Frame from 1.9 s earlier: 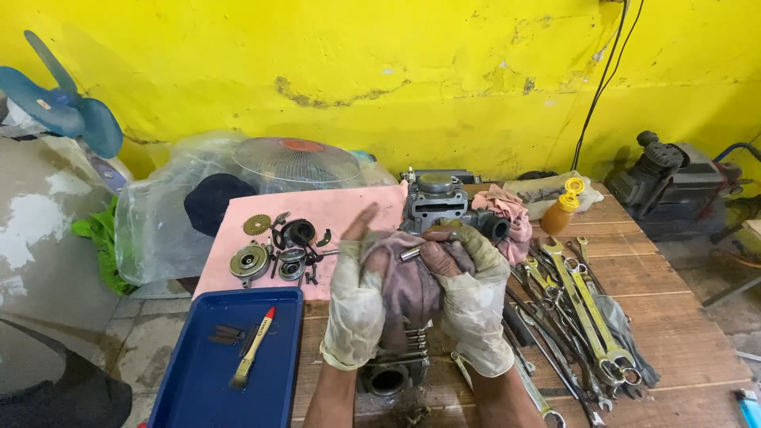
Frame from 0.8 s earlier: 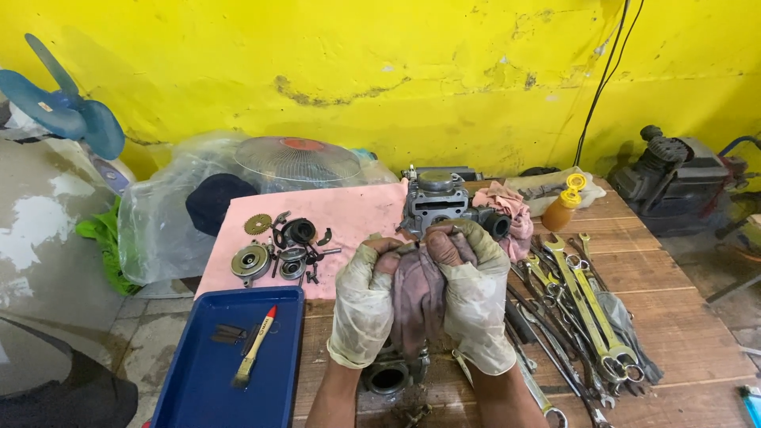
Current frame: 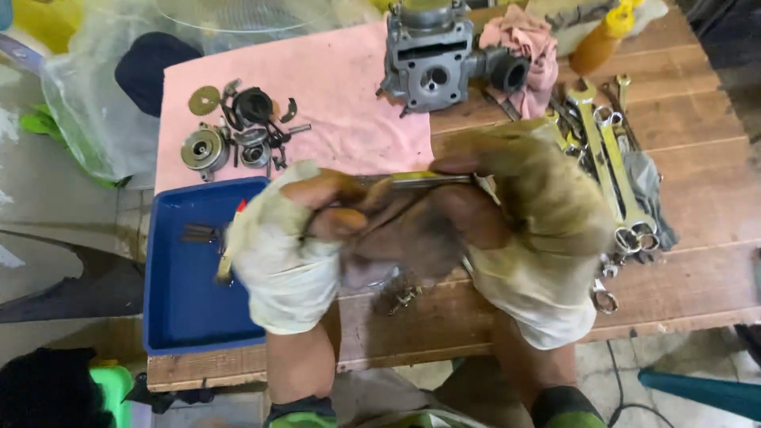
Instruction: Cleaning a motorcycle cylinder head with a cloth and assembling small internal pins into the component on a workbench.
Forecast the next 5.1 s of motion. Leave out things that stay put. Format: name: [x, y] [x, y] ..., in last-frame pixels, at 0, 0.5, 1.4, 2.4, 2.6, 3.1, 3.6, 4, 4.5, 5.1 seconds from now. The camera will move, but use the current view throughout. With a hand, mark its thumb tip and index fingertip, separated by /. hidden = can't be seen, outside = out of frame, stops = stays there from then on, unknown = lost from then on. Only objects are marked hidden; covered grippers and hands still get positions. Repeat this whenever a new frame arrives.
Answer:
stained mauve rag: [410, 238] [304, 296] [352, 296] [326, 290] [324, 292] [328, 295] [329, 301] [337, 301] [337, 299] [343, 295]
shiny steel pin: [422, 181] [460, 232] [429, 249] [401, 252] hidden hidden hidden hidden hidden hidden
finned motorcycle cylinder head: [378, 253] [378, 253] [354, 233] [346, 238] [344, 240] [344, 241] [342, 245] [349, 244] [353, 243] [358, 239]
left hand: [363, 194]/[356, 185] [251, 279]/[246, 221] [323, 280]/[303, 210] [325, 256]/[294, 209] [317, 264]/[292, 209] [321, 267]/[287, 210] [319, 275]/[281, 207] [319, 281]/[289, 213] [324, 284]/[298, 216] [327, 282]/[307, 209]
right hand: [455, 185]/[463, 170] [472, 243]/[476, 229] [436, 257]/[439, 254] [415, 262]/[408, 251] [410, 269]/[394, 262] [403, 294]/[385, 270] [393, 273]/[384, 266] [395, 272]/[391, 269] [394, 271]/[389, 270] [392, 264]/[384, 260]

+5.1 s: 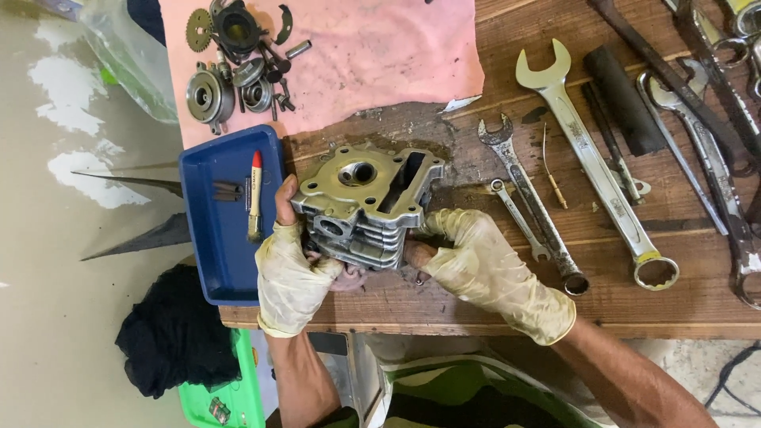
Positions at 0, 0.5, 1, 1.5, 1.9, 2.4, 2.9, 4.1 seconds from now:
left hand: [330, 260]/[293, 179] [330, 259]/[291, 180] [330, 257]/[294, 177] [333, 256]/[295, 177] [352, 261]/[310, 180] [333, 258]/[297, 176] [334, 256]/[295, 179] [338, 251]/[285, 176]
right hand: [399, 246]/[394, 236] [407, 251]/[384, 226] [407, 247]/[396, 239] [400, 251]/[385, 238] [396, 244]/[402, 251] [396, 250]/[384, 231] [394, 251]/[403, 242] [394, 258]/[398, 250]

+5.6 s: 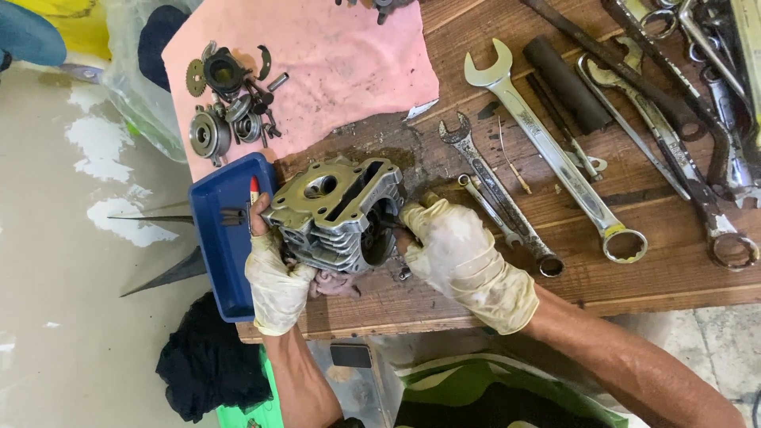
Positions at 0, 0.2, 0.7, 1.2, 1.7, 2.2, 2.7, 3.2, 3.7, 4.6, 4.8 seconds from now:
stained mauve rag: [333, 284] [332, 286] [331, 285] [337, 287] [343, 283] [345, 294] [334, 318] [342, 326] [321, 309] [319, 299] [314, 310]
shiny steel pin: [392, 225] [392, 227] [399, 231] [407, 236] [416, 241] [419, 264] [399, 283] [371, 309] [346, 334] hidden hidden
left hand: [311, 254]/[263, 193] [307, 254]/[258, 192] [307, 252]/[255, 191] [319, 257]/[266, 195] [335, 262]/[283, 196] [329, 287]/[275, 246] [314, 324]/[291, 307] [347, 327]/[344, 319] [334, 314]/[294, 282] [325, 317]/[327, 300] [318, 317]/[311, 293]
right hand: [400, 237]/[403, 218] [398, 243]/[402, 223] [395, 234]/[399, 222] [398, 230]/[409, 223] [424, 253]/[427, 249] [424, 278]/[431, 271] [406, 296]/[415, 308] [339, 361]/[343, 356] [349, 344]/[375, 363] [362, 342]/[353, 307] [228, 351]/[198, 340]

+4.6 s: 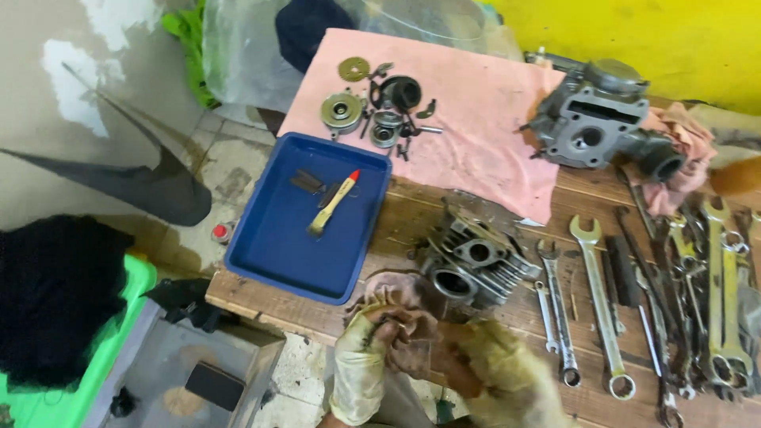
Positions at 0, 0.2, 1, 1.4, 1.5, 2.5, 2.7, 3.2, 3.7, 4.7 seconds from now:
stained mauve rag: [395, 303] [395, 310] [423, 310] [431, 296] stops
shiny steel pin: hidden hidden hidden hidden hidden [300, 269] [305, 270] [313, 280] [304, 279] [317, 284]
dark folded sandpaper piece: [303, 185] [303, 185] [303, 185] [299, 183] [299, 181] [300, 259] [303, 261] [308, 251] [306, 265] [311, 254]
left hand: [393, 322]/[401, 309] [394, 318]/[400, 294] [403, 326]/[401, 308] [342, 337]/[339, 327] [312, 330]/[311, 311] [299, 276]/[311, 264] [313, 273]/[315, 281] [317, 291]/[312, 294] [305, 289]/[308, 303] [313, 289]/[314, 289]
right hand: [477, 358]/[460, 326] [414, 300]/[405, 274] [323, 197]/[312, 198] [291, 179]/[307, 178] [285, 179]/[305, 176] [292, 261]/[290, 250] [294, 266]/[294, 254] [300, 264]/[300, 266] [299, 268]/[304, 268] [304, 289]/[291, 267]

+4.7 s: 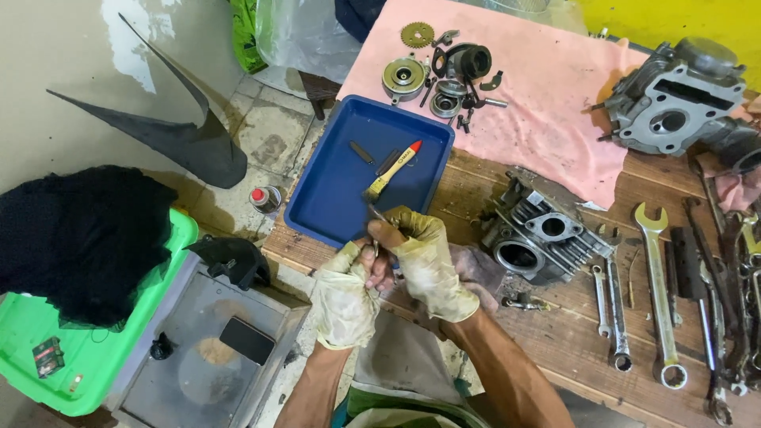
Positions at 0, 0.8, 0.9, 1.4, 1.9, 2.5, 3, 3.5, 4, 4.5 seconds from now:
dark folded sandpaper piece: [378, 215] [383, 233] [386, 231] [381, 221] [388, 218] [386, 215] [390, 246] [388, 227] [380, 235] [377, 216]
left hand: [371, 252]/[373, 252] [370, 252]/[376, 247] [377, 252]/[386, 244] [376, 248]/[385, 243] [386, 256]/[390, 247] [371, 252]/[379, 234] [378, 257]/[383, 251] [383, 253]/[391, 269] [368, 253]/[368, 272] [376, 246]/[374, 263]
right hand: [375, 247]/[363, 225] [375, 245]/[376, 228] [377, 241]/[379, 230] [383, 227]/[383, 227] [385, 229]/[403, 239] [393, 226]/[388, 214] [391, 244]/[386, 232] [380, 234]/[385, 253] [378, 243]/[388, 254] [374, 230]/[380, 246]

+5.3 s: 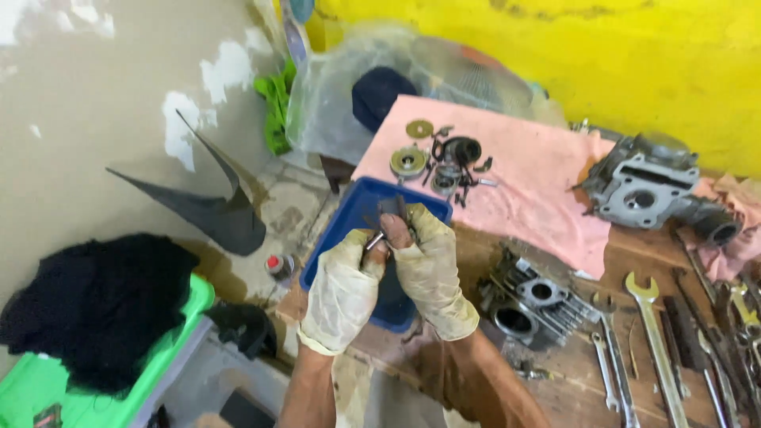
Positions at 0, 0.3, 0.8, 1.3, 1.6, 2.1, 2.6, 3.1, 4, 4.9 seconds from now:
shiny steel pin: [376, 241] [404, 206] [386, 193] [388, 214] [390, 216] [390, 221] [377, 230] [386, 231] [377, 234] [375, 232]
dark folded sandpaper piece: [391, 209] [423, 180] [407, 171] [407, 176] [413, 181] [412, 185] [393, 211] [395, 193] [390, 204] [432, 183]
left hand: [383, 238]/[385, 243] [403, 204]/[408, 213] [388, 196]/[397, 214] [380, 215]/[387, 241] [383, 220]/[388, 248] [386, 223]/[378, 253] [379, 236]/[390, 249] [383, 238]/[387, 263] [379, 237]/[374, 264] [365, 241]/[374, 268]
right hand: [387, 214]/[386, 218] [413, 183]/[415, 189] [403, 185]/[399, 182] [391, 194]/[386, 193] [395, 198]/[387, 201] [400, 198]/[397, 211] [390, 222]/[390, 203] [392, 208]/[381, 204] [382, 221]/[387, 221] [425, 196]/[418, 182]

